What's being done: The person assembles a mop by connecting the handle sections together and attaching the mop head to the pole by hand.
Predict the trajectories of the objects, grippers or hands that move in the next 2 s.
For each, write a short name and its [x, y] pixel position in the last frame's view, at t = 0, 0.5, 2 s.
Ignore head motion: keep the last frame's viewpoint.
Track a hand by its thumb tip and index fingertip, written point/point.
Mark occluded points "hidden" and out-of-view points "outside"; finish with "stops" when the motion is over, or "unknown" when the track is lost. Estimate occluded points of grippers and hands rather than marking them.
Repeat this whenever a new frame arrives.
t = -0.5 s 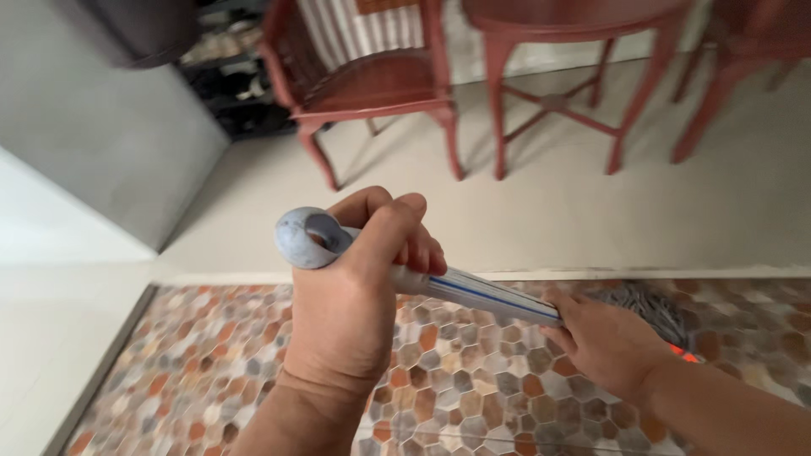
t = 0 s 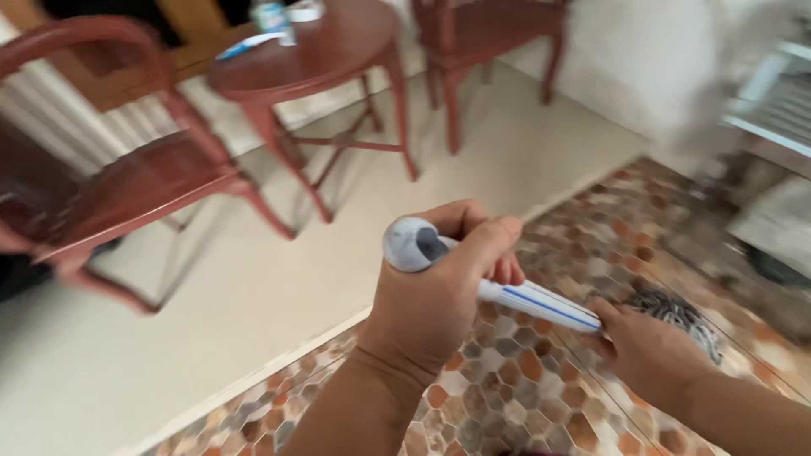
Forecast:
string mop with white and blue striped handle: [570, 314] outside hidden
left hand: [516, 218]/[497, 267] outside unknown
right hand: [585, 337]/[591, 321] outside unknown

